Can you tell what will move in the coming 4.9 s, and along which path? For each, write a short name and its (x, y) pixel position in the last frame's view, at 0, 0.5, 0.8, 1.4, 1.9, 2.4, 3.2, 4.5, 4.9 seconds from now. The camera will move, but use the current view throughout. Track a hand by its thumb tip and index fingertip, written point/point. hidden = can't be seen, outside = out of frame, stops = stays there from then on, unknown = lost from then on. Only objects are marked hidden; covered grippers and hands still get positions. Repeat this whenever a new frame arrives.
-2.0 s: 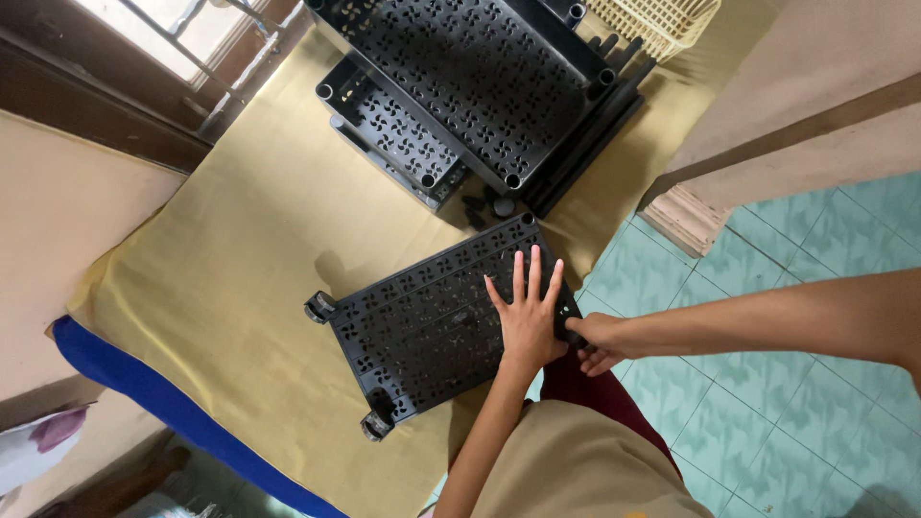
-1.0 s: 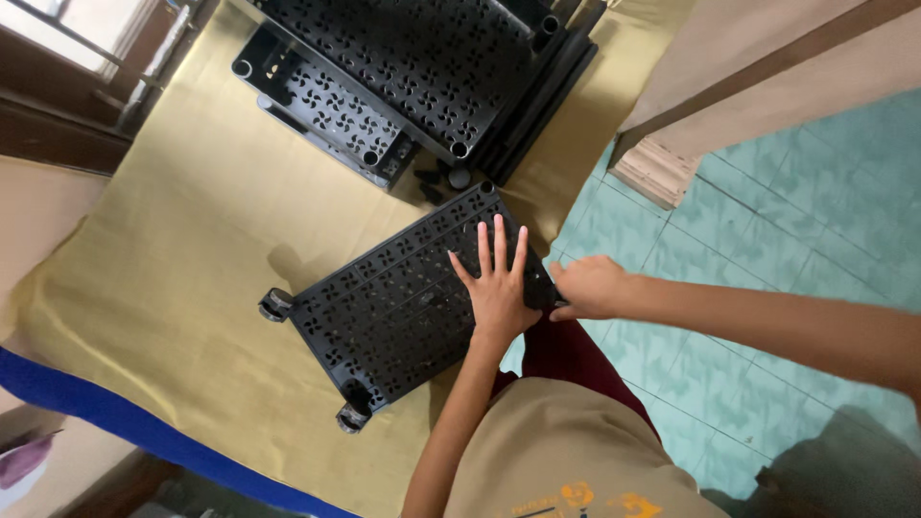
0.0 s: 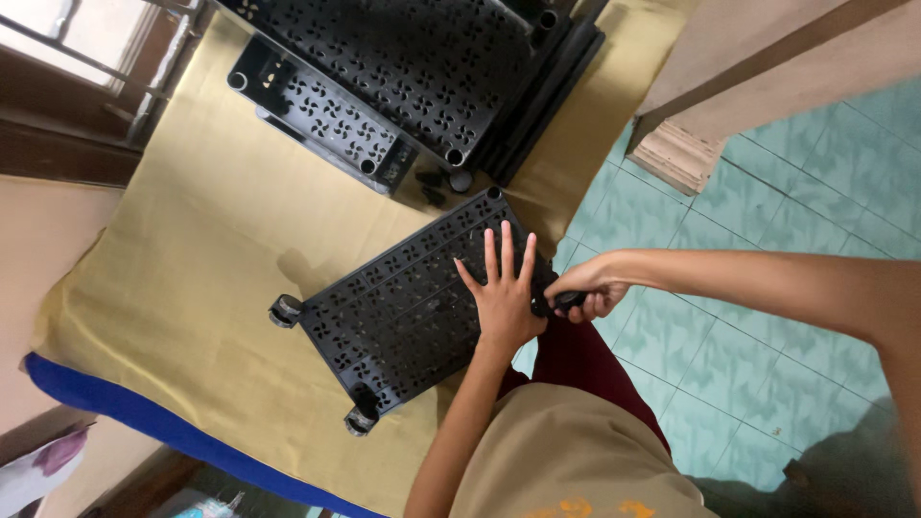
black perforated plastic tray: (420, 304) (423, 303) (425, 306) (427, 307) (415, 299) (421, 300) (420, 301) (374, 357) (369, 366)
black caster wheel: (568, 299) (568, 300) (570, 301) (564, 270) hidden hidden (523, 192) (504, 195) (504, 195)
black caster wheel: (285, 311) (285, 311) (285, 311) (285, 311) (285, 311) (285, 311) (285, 311) (254, 245) (331, 235)
black caster wheel: (360, 419) (360, 419) (360, 419) (360, 419) (360, 419) (360, 419) (360, 419) (191, 352) (207, 311)
left hand: (545, 314)/(533, 234) (543, 316)/(535, 234) (547, 312)/(535, 233) (549, 305)/(538, 234) (543, 302)/(534, 240) (528, 297)/(540, 242) (548, 318)/(526, 241) (332, 251)/(278, 231) (398, 258)/(341, 217)
right hand: (553, 306)/(566, 314) (551, 312)/(568, 313) (554, 311)/(571, 312) (576, 299)/(572, 289) (574, 308)/(586, 305) (568, 307)/(573, 315) (521, 205)/(531, 192) (466, 441)/(460, 443) (484, 478)/(480, 468)

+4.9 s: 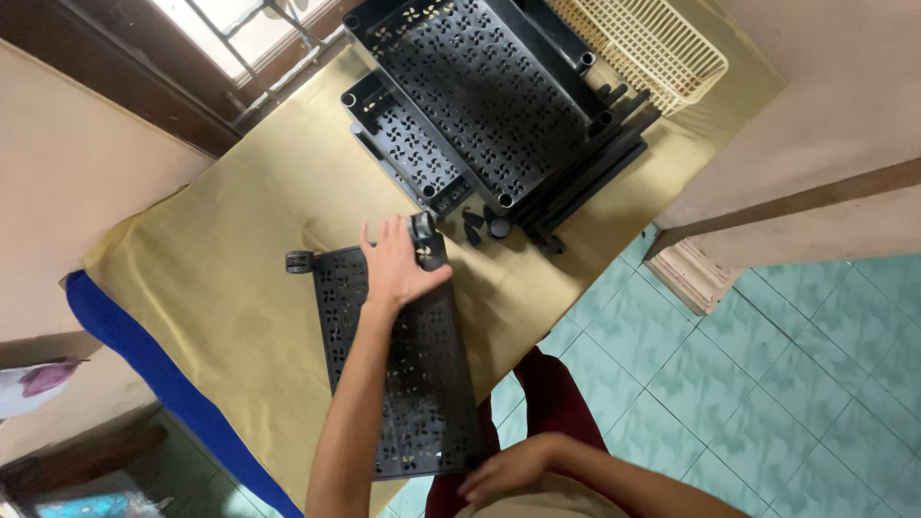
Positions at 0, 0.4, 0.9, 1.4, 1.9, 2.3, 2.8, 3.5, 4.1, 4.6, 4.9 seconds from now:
black perforated plastic tray: (396, 360) (373, 389) (390, 369) (399, 376) (404, 372) (405, 372) (404, 372) (405, 373) (415, 378) stops
black caster wheel: (423, 226) (463, 302) (508, 318) (502, 325) hidden hidden hidden (485, 261) hidden hidden hidden
black caster wheel: (298, 262) (347, 261) (425, 243) (425, 243) (425, 243) (425, 243) (425, 243) (425, 243) (448, 251) (465, 257) (464, 265)
left hand: (449, 271)/(412, 225) (479, 330)/(462, 280) (524, 346)/(482, 274) (518, 340)/(501, 294) (518, 347)/(504, 296) (521, 351)/(504, 301) (519, 348)/(505, 299) (517, 351)/(499, 300) (494, 308)/(446, 271) (507, 292)/(456, 263) (507, 291)/(454, 264)
right hand: (471, 497)/(464, 493) (474, 317)/(483, 274) (511, 328)/(521, 307) (518, 339)/(510, 316) (523, 347)/(512, 332) (526, 347)/(515, 338) (524, 383)/(524, 371) (484, 270)/(488, 249) (456, 272)/(476, 254) (457, 269)/(465, 255) (468, 278)/(463, 260)

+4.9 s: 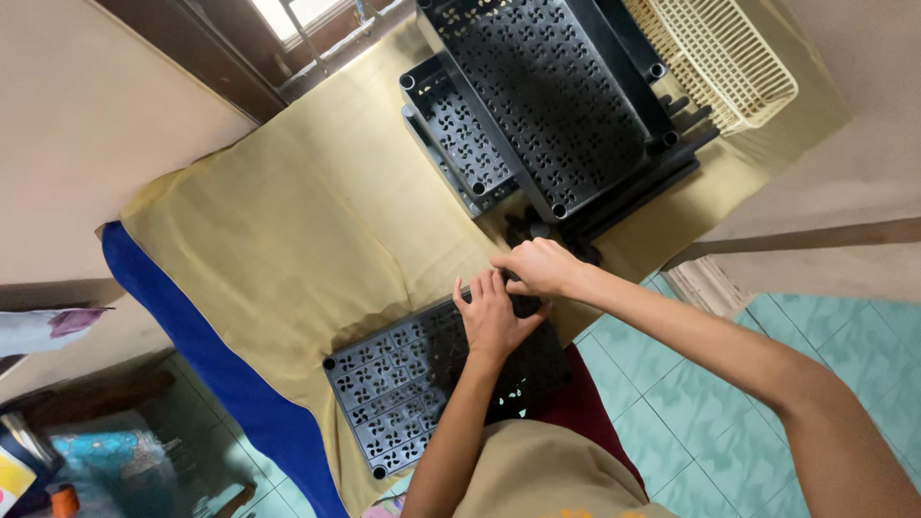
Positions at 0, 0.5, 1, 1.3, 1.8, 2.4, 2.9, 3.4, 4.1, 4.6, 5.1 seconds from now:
black perforated plastic tray: (446, 377) (445, 375) (442, 374) (445, 377) (449, 378) (449, 379) (455, 383) (443, 372) (449, 396) (483, 335) (404, 327)
black caster wheel: (509, 275) (506, 283) (507, 291) (505, 296) (505, 293) (490, 263) (478, 275) stops
yellow table cloth: (458, 219) (458, 219) (458, 219) (458, 219) (458, 219) (458, 219) (458, 219) (445, 212) (448, 206) (487, 232) (487, 232)
left hand: (549, 306)/(497, 271) (549, 308)/(496, 285) (550, 310)/(497, 281) (536, 308)/(492, 278) (543, 315)/(500, 287) (542, 313)/(498, 281) (339, 349)/(310, 339) (318, 406)/(300, 409) (262, 428)/(260, 435) (380, 388)/(377, 368) (396, 415)/(365, 370)
right hand: (510, 287)/(507, 268) (519, 290)/(498, 274) (519, 288)/(507, 275) (521, 298)/(499, 277) (527, 309)/(527, 301) (493, 276)/(485, 256) (506, 293)/(495, 253) (534, 346)/(543, 310) (538, 351)/(528, 325) (591, 398)/(620, 340) (476, 430)/(469, 418)

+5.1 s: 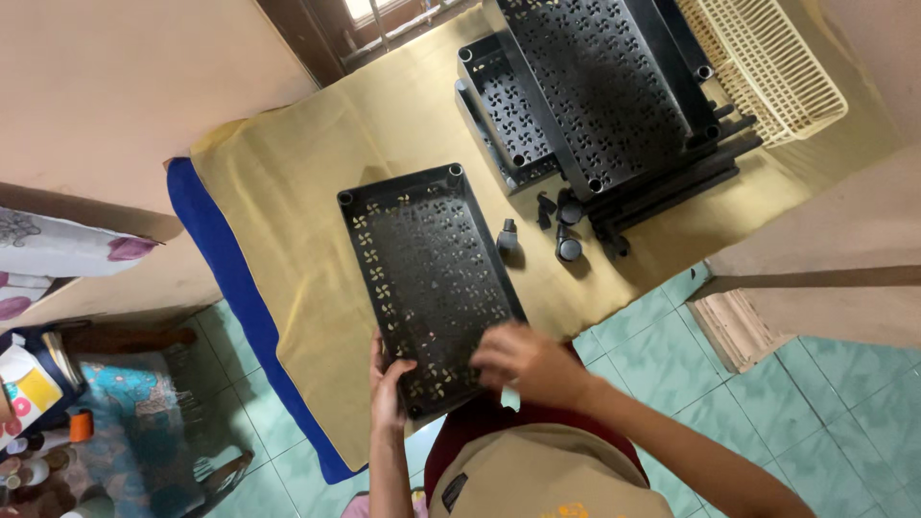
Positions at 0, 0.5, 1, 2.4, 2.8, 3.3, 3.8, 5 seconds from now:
black perforated plastic tray: (429, 288) (418, 244) (600, 64) (658, 56) (640, 53) (634, 41) stops
black caster wheel: (568, 248) (568, 248) (568, 248) (568, 248) (568, 248) (568, 248) (584, 253) (626, 225)
black caster wheel: (507, 239) (531, 251) (619, 289) (689, 240) (682, 247) (663, 250) (638, 242) hidden
left hand: (410, 366)/(387, 322) (387, 333)/(388, 303) (504, 133)/(517, 80) (594, 130)/(579, 80) (565, 110)/(559, 85) (562, 222)/(553, 207) (608, 264)/(586, 222) (758, 228)/(763, 211)
right hand: (487, 378)/(482, 363) (524, 263)/(523, 235) (611, 305)/(617, 277) (677, 256)/(678, 233) (672, 262)/(672, 240) (654, 267)/(655, 238) (641, 257)/(631, 232) (815, 200)/(816, 173)

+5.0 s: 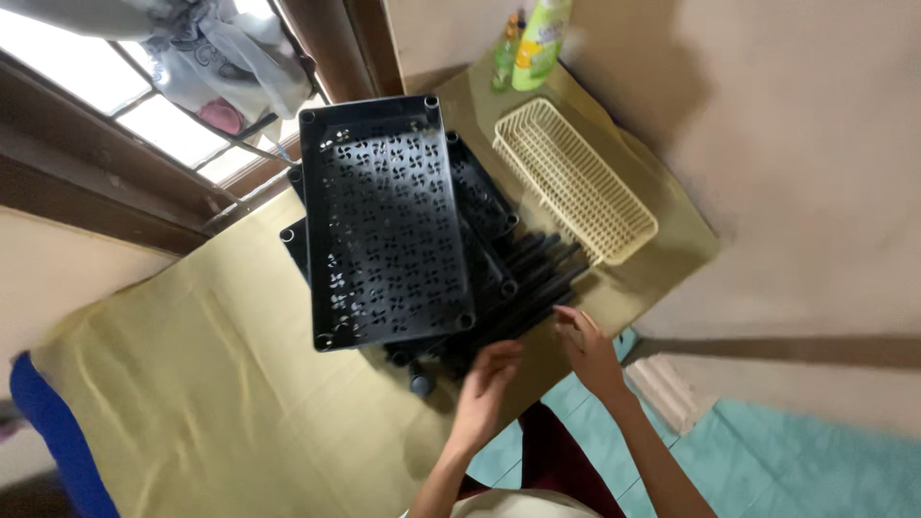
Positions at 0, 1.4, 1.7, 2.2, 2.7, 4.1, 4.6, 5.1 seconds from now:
black perforated plastic tray: (386, 223) (386, 223) (386, 223) (349, 199) (352, 259) (299, 493) (310, 455) (317, 443)
left hand: (509, 369)/(515, 349) (279, 335)/(297, 298) (282, 324)/(296, 299) (345, 307)/(305, 308) (322, 420)/(274, 395) outside (191, 512)/(200, 488) (194, 490)/(184, 474)
right hand: (563, 328)/(560, 301) (471, 215)/(464, 185) (469, 206)/(466, 177) (420, 147)/(410, 136) (475, 198)/(468, 171) (346, 401)/(316, 374) (352, 373)/(343, 353) (430, 382)/(434, 366)

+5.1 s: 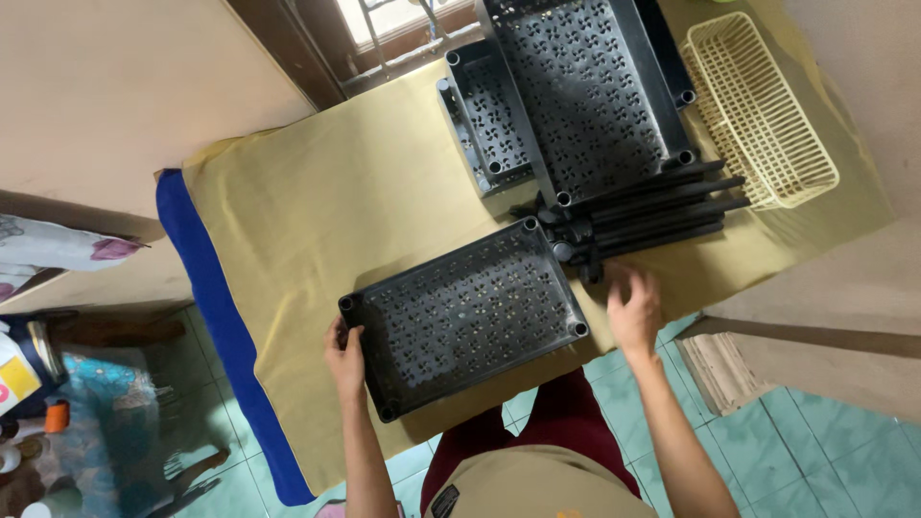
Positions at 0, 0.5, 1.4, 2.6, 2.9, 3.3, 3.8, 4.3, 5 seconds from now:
black perforated plastic tray: (463, 317) (462, 314) (484, 318) (632, 295) (612, 301) (599, 304) stops
black plastic tube: (662, 239) (662, 235) hidden (709, 344) (773, 362) (802, 352) (763, 289) (756, 275) (746, 289)
left hand: (356, 327)/(345, 312) (454, 322)/(441, 296) (369, 336)/(359, 318) (547, 269)/(542, 237) (673, 326)/(692, 281) (665, 329)/(676, 285) stops
right hand: (614, 280)/(621, 265) (620, 258)/(624, 237) (582, 303)/(591, 273) (723, 350)/(722, 336) (844, 331)/(827, 309) (778, 302)/(755, 301) (741, 258)/(739, 263) (769, 239)/(760, 272) (775, 244)/(753, 269)

